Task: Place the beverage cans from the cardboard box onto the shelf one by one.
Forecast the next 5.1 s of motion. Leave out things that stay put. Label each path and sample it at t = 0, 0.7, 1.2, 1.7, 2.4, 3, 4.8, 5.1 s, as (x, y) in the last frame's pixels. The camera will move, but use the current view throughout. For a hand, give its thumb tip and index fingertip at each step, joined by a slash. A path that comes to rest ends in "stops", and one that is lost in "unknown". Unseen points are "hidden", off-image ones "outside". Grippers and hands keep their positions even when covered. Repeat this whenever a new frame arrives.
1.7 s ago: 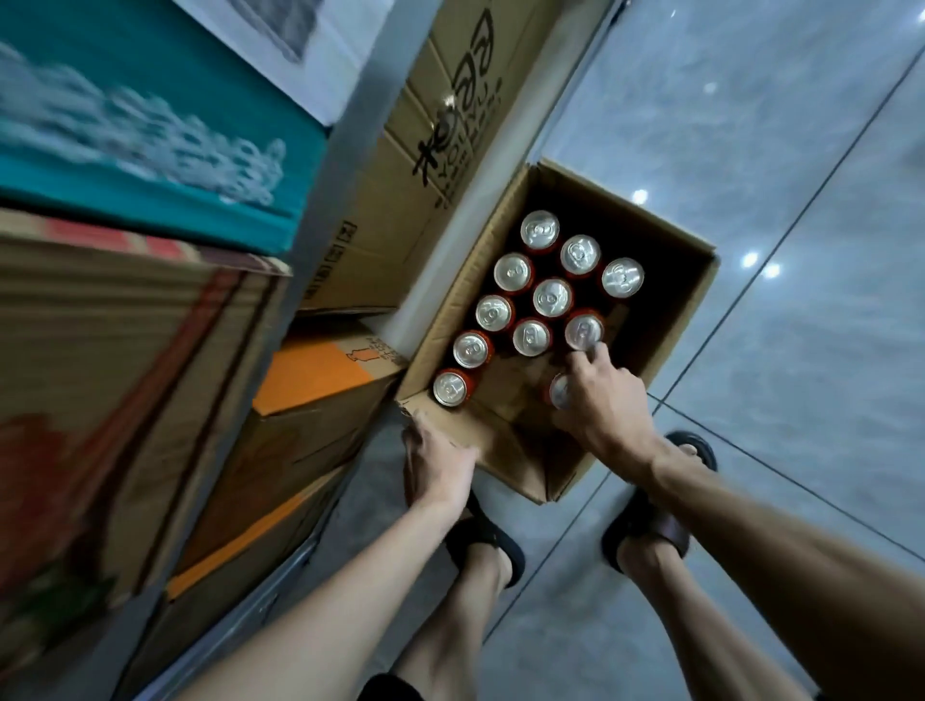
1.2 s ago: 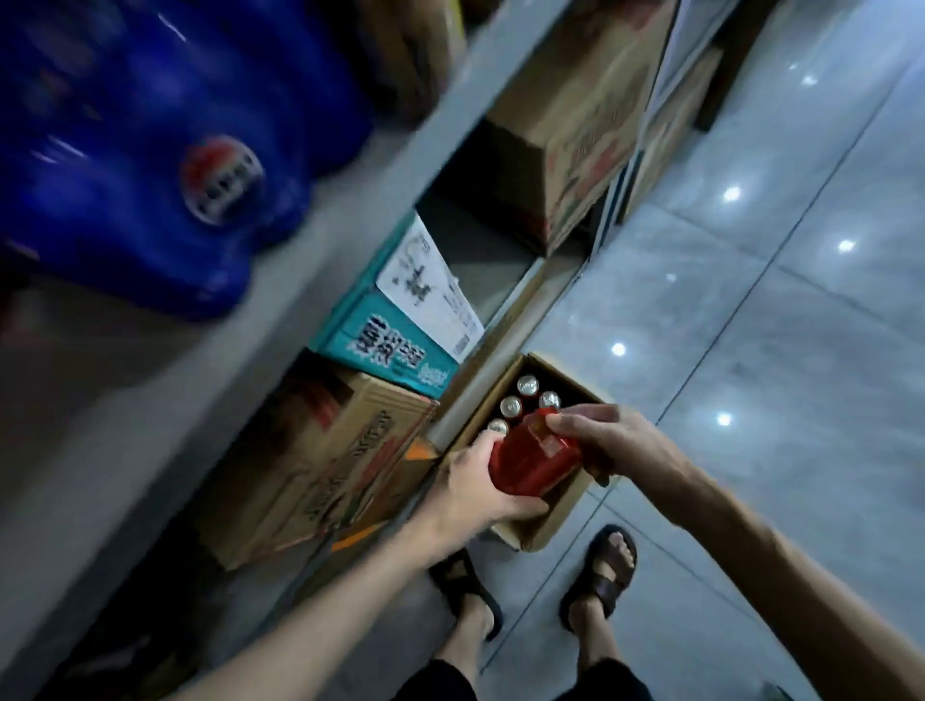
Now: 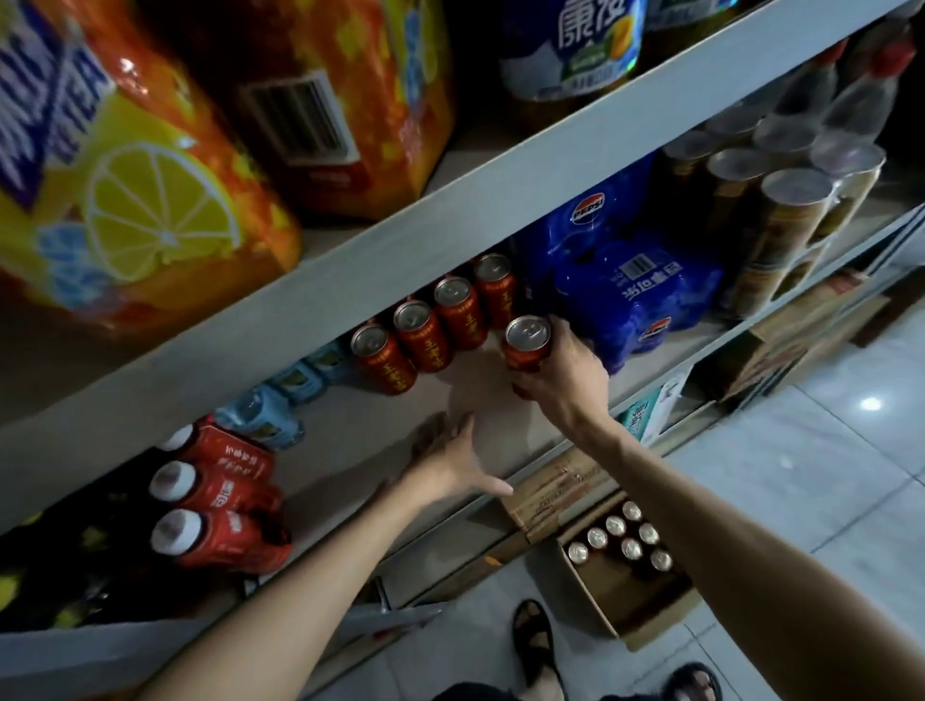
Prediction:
red beverage can: (528, 351) (521, 325) (518, 310) (524, 308) (517, 310) (516, 314) hidden hidden
left hand: (513, 489)/(471, 407) (517, 472)/(487, 393) (518, 472)/(486, 394) (517, 477)/(489, 400) (518, 474)/(485, 396) (517, 474)/(486, 399) (577, 590)/(569, 586) (597, 585)/(580, 571)
right hand: (508, 370)/(543, 320) (524, 342)/(523, 298) (532, 326)/(523, 280) (537, 364)/(522, 343) (519, 316)/(526, 281) (512, 309)/(518, 267) (659, 560)/(666, 552) (656, 573)/(676, 565)

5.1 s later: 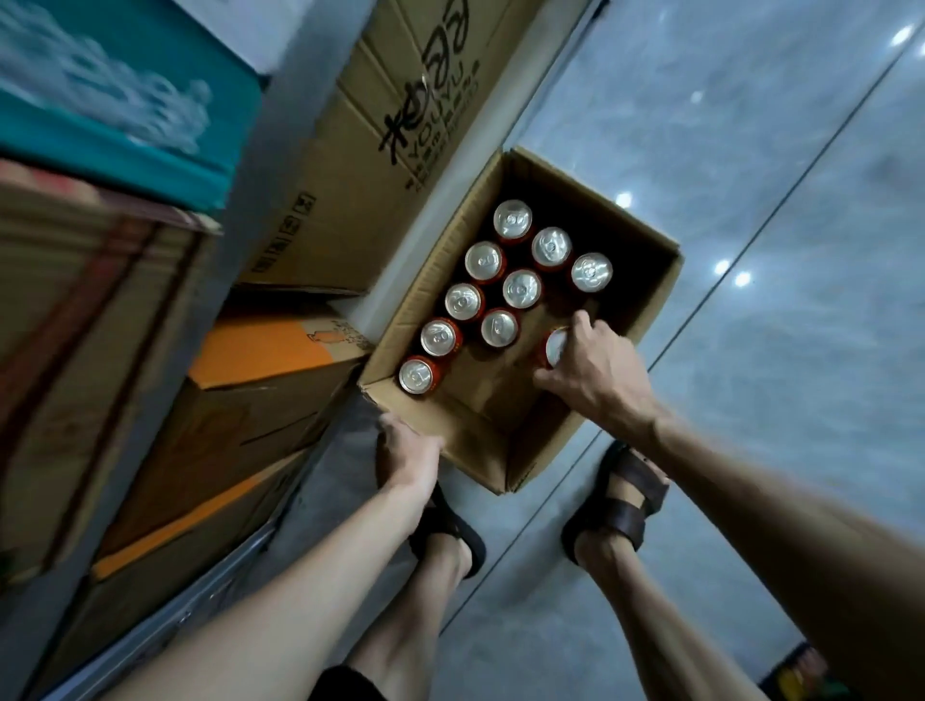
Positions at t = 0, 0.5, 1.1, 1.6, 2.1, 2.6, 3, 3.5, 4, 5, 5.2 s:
red beverage can: (500, 328) (500, 328) (500, 328) (500, 328) (500, 328) (500, 328) (500, 328) (500, 328) (500, 328) (494, 369) (490, 397)

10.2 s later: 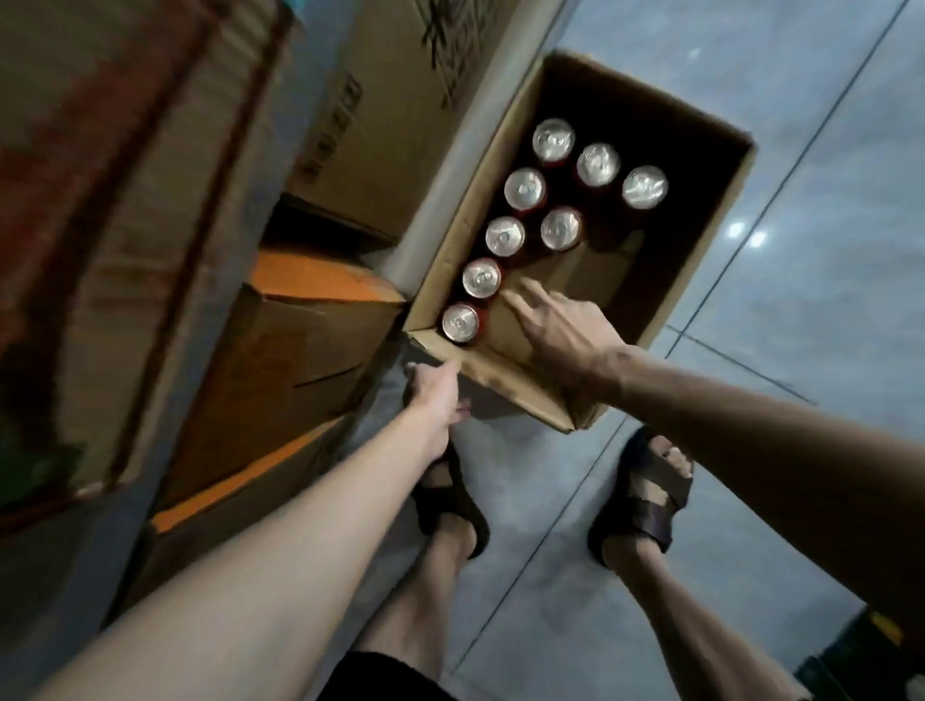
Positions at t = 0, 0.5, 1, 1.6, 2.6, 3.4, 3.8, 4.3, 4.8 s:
red beverage can: (481, 278) (461, 284) hidden hidden hidden hidden hidden hidden hidden
left hand: (460, 359)/(442, 366) (449, 351)/(442, 361) (593, 468)/(493, 331) unknown
right hand: (536, 325)/(507, 283) (475, 277)/(474, 267) (587, 316)/(637, 197) unknown

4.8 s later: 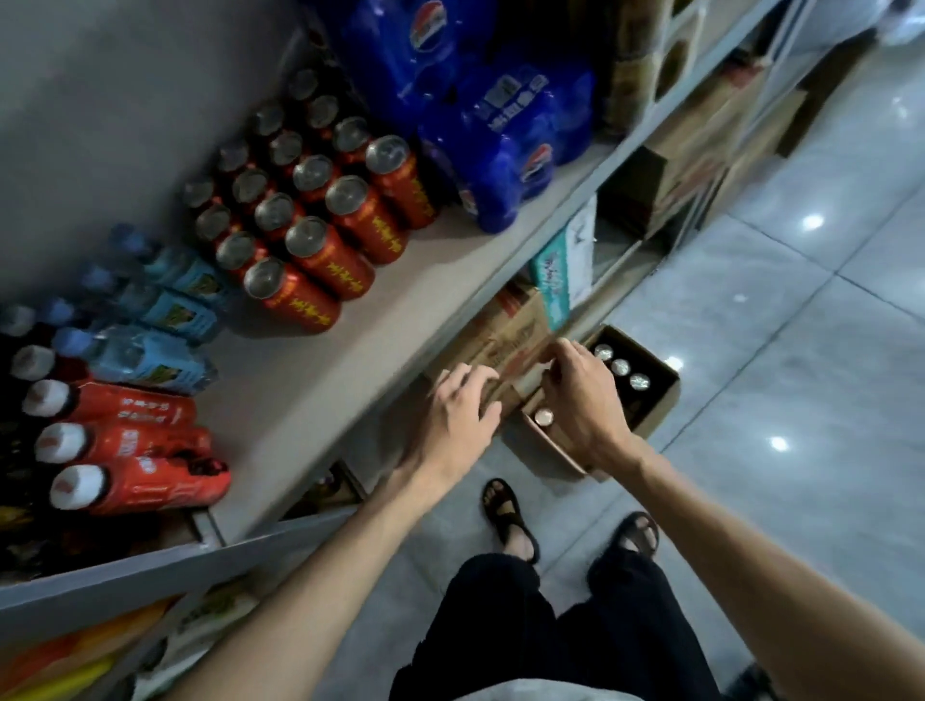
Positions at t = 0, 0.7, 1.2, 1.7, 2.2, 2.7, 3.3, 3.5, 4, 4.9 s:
red beverage can: (543, 416) (543, 416) (544, 419) (600, 401) (635, 312) (500, 271) (437, 222) (438, 219) (440, 210) (435, 205)
left hand: (494, 405)/(492, 383) (545, 430)/(527, 425) (533, 426)/(516, 414) (592, 429)/(579, 390) (644, 366)/(611, 314) (502, 322)/(484, 282) (446, 339)/(410, 290) (441, 342)/(412, 291) (431, 356)/(404, 299) (431, 357)/(407, 297)
right hand: (553, 374)/(545, 363) (588, 437)/(578, 422) (549, 421)/(545, 407) (610, 389)/(616, 387) (674, 278)/(647, 284) (480, 243)/(511, 224) (447, 249)/(443, 177) (441, 258)/(466, 193) (448, 254)/(464, 232) (441, 245)/(458, 222)

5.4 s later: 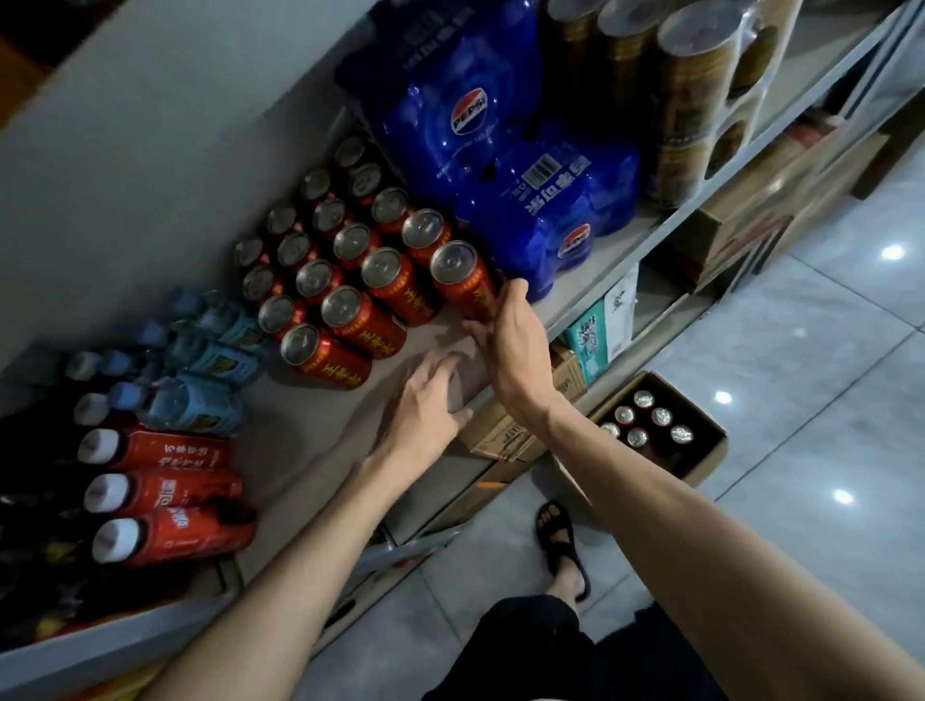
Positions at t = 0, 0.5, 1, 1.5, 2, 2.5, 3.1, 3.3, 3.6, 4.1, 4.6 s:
red beverage can: (637, 437) (637, 437) (634, 439) (649, 451) (703, 391) (554, 373) (413, 322) stops
left hand: (467, 411)/(456, 357) (616, 483)/(603, 473) (568, 482)/(552, 474) (612, 484)/(586, 451) (700, 434)/(659, 377) (584, 443)/(548, 368) (446, 438)/(393, 374) (440, 445)/(394, 380) (437, 449)/(396, 381) (435, 450)/(399, 384) (440, 429)/(404, 391)
right hand: (468, 322)/(493, 299) (694, 464)/(696, 454) (634, 438)/(638, 424) (645, 460)/(656, 443) (722, 388)/(708, 359) (544, 384)/(535, 293) (412, 350)/(392, 265) (417, 349)/(402, 273) (422, 347)/(396, 273) (432, 332)/(385, 278) (428, 329)/(388, 275)

